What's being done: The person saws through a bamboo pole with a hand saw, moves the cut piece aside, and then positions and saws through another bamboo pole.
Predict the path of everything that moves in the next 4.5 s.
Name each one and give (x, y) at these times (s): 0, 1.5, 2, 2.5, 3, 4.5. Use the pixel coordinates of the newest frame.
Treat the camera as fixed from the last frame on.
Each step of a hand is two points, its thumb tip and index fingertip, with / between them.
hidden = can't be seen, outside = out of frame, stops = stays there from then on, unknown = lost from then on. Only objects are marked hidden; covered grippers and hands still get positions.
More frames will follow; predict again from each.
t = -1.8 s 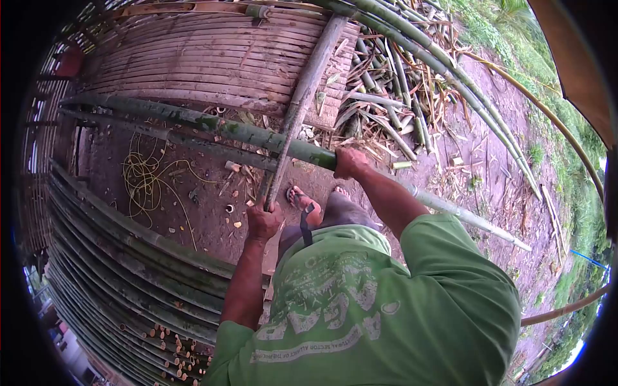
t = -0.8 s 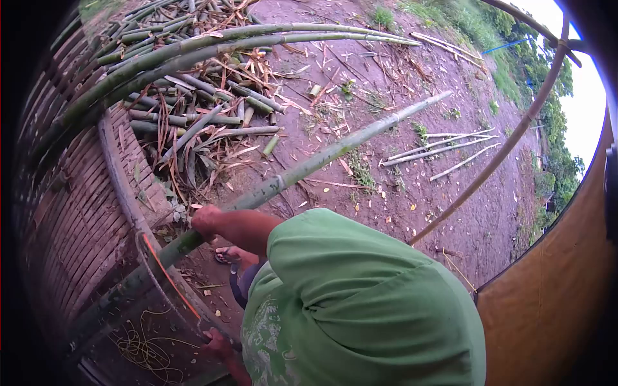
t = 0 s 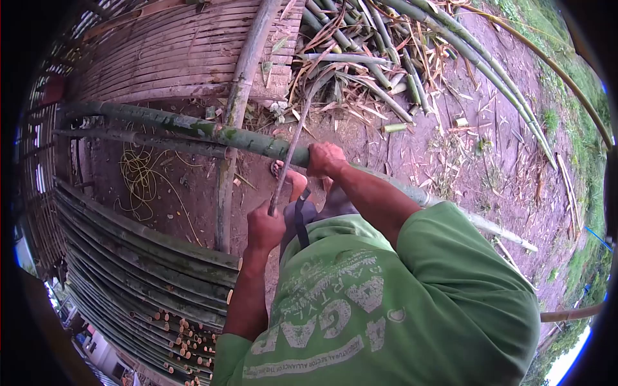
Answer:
bow saw with orange blade: (293, 147) (284, 172) (297, 133) (288, 179) (289, 142) (285, 156)
thick mottled green bamboo pole: (193, 127) (187, 133) (188, 133) (180, 133) (181, 142) (177, 156)
left hand: (277, 209)/(274, 214) (275, 231)/(272, 232) (289, 168)/(286, 166) (279, 239)/(275, 235) (281, 196)/(280, 191) (283, 204)/(280, 199)
right hand: (313, 169)/(316, 158) (308, 167)/(307, 161) (308, 175)/(308, 167) (307, 171)/(306, 164) (302, 178)/(303, 166) (303, 179)/(298, 166)

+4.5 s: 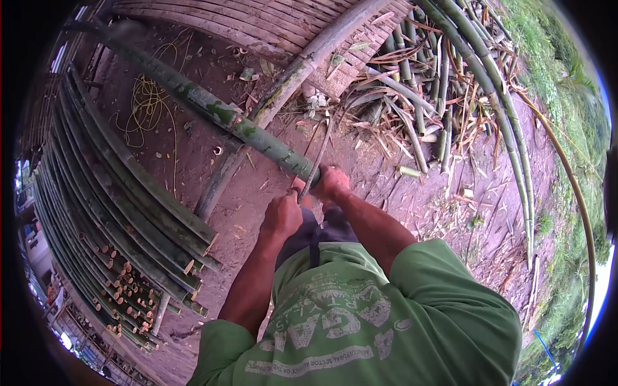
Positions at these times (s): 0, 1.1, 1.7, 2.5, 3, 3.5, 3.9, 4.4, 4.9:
bow saw with orange blade: (319, 156) (315, 182) (329, 168) (292, 206) (247, 257) (211, 269) (168, 261) (157, 249) (143, 267)
thick mottled green bamboo pole: (203, 99) (215, 83) (216, 77) (185, 94) (185, 94) (140, 100) (136, 109) (128, 122) (108, 147)
green bamboo pole with split end: hidden hidden hidden (376, 216) (317, 131) (220, 194) stops
left hand: (295, 204)/(293, 196) (287, 242)/(284, 231) (302, 224)/(298, 211) (274, 255)/(270, 245) (234, 300)/(233, 297) (217, 316)/(216, 319) (183, 304)/(181, 308) (178, 307)/(175, 315) (181, 326)/(181, 338)
right hand: (320, 185)/(319, 170) (338, 164)/(342, 147) (339, 161)/(342, 143) (353, 175)/(355, 156) (297, 92)/(311, 71) (261, 200)/(263, 161) (267, 228)/(276, 199) (279, 210)/(281, 186) (230, 211)/(222, 178)

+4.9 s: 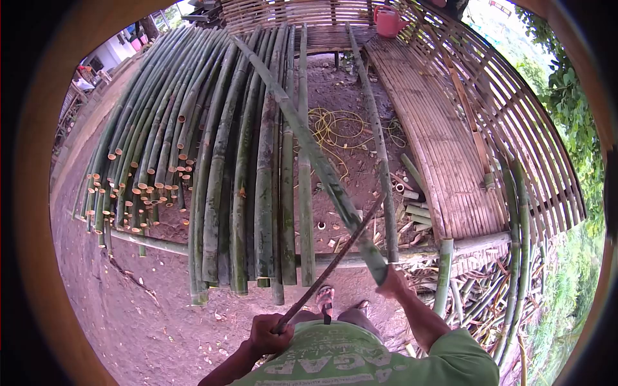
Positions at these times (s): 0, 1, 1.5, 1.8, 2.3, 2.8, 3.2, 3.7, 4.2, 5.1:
bow saw with orange blade: (331, 265) (372, 254) (380, 258) (382, 251) (370, 220) (373, 232) (394, 228) (403, 233) (420, 222) (429, 250)
thick mottled green bamboo pole: (304, 135) (262, 143) (262, 143) (262, 143) (262, 143) (262, 143) hidden hidden hidden hidden
green bamboo pole with split end: (442, 282) (440, 298) (421, 231) (399, 211) (434, 156) (413, 119) (427, 167) (442, 179) (427, 150) (444, 171)
left hand: (292, 326)/(277, 334) (353, 308)/(347, 312) (370, 309)/(364, 313) (371, 292)/(364, 294) (358, 254)/(350, 255) (357, 260)/(351, 259) (377, 245)/(374, 244) (384, 250)/(378, 248) (391, 253)/(378, 245) (399, 260)/(397, 257)
right hand: (378, 290)/(388, 269) (424, 336)/(433, 330) (423, 323)/(437, 304) (400, 333)/(402, 327) (433, 220)/(439, 218) (424, 225)/(446, 210) (427, 276)/(442, 261) (429, 291)/(435, 287) (423, 276)/(430, 271) (428, 273)/(430, 271)

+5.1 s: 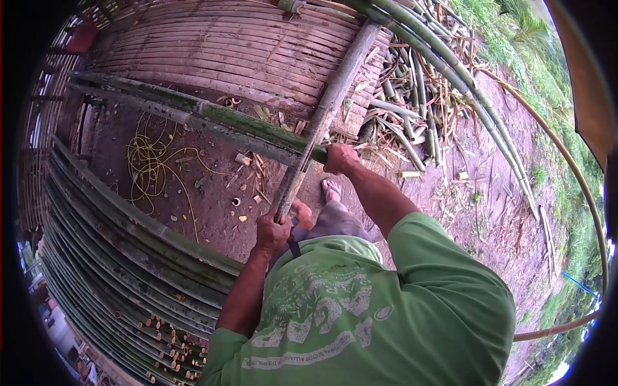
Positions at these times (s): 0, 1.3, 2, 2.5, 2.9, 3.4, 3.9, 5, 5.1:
bow saw with orange blade: (300, 166) (341, 179) (350, 163) (341, 191) (339, 187) (338, 192) (344, 180) (330, 219) (331, 211)
green bamboo pole with split end: (203, 109) (239, 113) (251, 109) (247, 111) (246, 114) (249, 113) (248, 124) (240, 127) (243, 126)
left hand: (287, 217)/(282, 218) (321, 231)/(318, 236) (336, 210)/(335, 213) (324, 244)/(322, 250) (323, 241)/(318, 246) (320, 245)/(316, 252) (327, 228)/(324, 228) (310, 279)/(307, 282) (313, 267)/(309, 268)
right hand: (330, 168)/(332, 161) (359, 172)/(358, 164) (361, 170)/(360, 164) (358, 168)/(360, 163) (357, 175)/(360, 169) (358, 176)/(360, 171) (353, 189)/(354, 184) stops

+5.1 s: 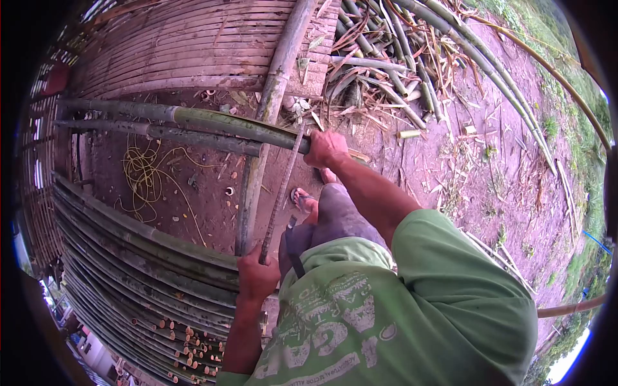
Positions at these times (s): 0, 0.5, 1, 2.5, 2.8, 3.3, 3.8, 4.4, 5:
bow saw with orange blade: (284, 185) (292, 182) (298, 157) (295, 159) (285, 207) (303, 163) (295, 193) (293, 193) (317, 152)
green bamboo pole with split end: (182, 115) (180, 118) (184, 117) (183, 121) (182, 124) (184, 118) (182, 121) (184, 118) (190, 127)
left hand: (269, 253)/(266, 255) (281, 243)/(275, 246) (280, 217)/(278, 218) (279, 218)/(276, 222) (272, 274)/(267, 275) (288, 221)/(285, 217) (284, 250)/(281, 245) (281, 255)/(280, 251) (309, 195)/(305, 194)
right hand: (313, 155)/(318, 145) (312, 163)/(319, 151) (311, 167)/(317, 156) (312, 171)/(317, 160) (314, 171)/(317, 162) (314, 165)/(319, 155) (312, 167)/(319, 155) (313, 166)/(318, 155) (321, 171)/(326, 161)

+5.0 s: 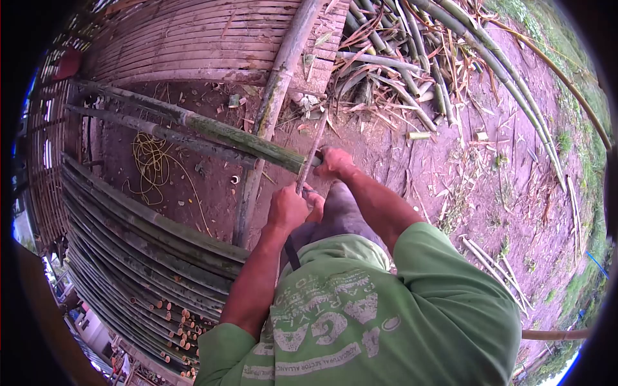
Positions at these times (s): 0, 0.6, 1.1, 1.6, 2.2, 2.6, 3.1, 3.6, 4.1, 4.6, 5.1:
bow saw with orange blade: (312, 152) (298, 181) (232, 187) (212, 262) (222, 304) (214, 301) (208, 333) (226, 315) (236, 235) (243, 191) (245, 185)
green bamboo pole with split end: (193, 120) (182, 119) (182, 119) (147, 119) (145, 162) (132, 192) (140, 281) hidden hidden hidden hidden
short split bamboo piece: (326, 154) (441, 164) hidden hidden hidden hidden hidden hidden hidden hidden hidden
left hand: (301, 195)/(298, 193) (273, 257)/(265, 259) (260, 273)/(253, 283) (259, 309)/(257, 316) (262, 334)/(262, 341) (258, 332)/(260, 338) (265, 354)/(270, 359) (274, 340)/(277, 348) (273, 277)/(271, 283) (275, 240)/(268, 253) (278, 226)/(268, 235)
right hand: (318, 170)/(326, 160) (447, 136)/(446, 142) (316, 56)/(327, 44) (267, 175)/(274, 157) (276, 216)/(278, 194) (283, 206)/(277, 180) (247, 299)/(238, 275) (305, 213)/(295, 198) (419, 88)/(424, 76) (429, 15)/outside (430, 19)/(433, 1)

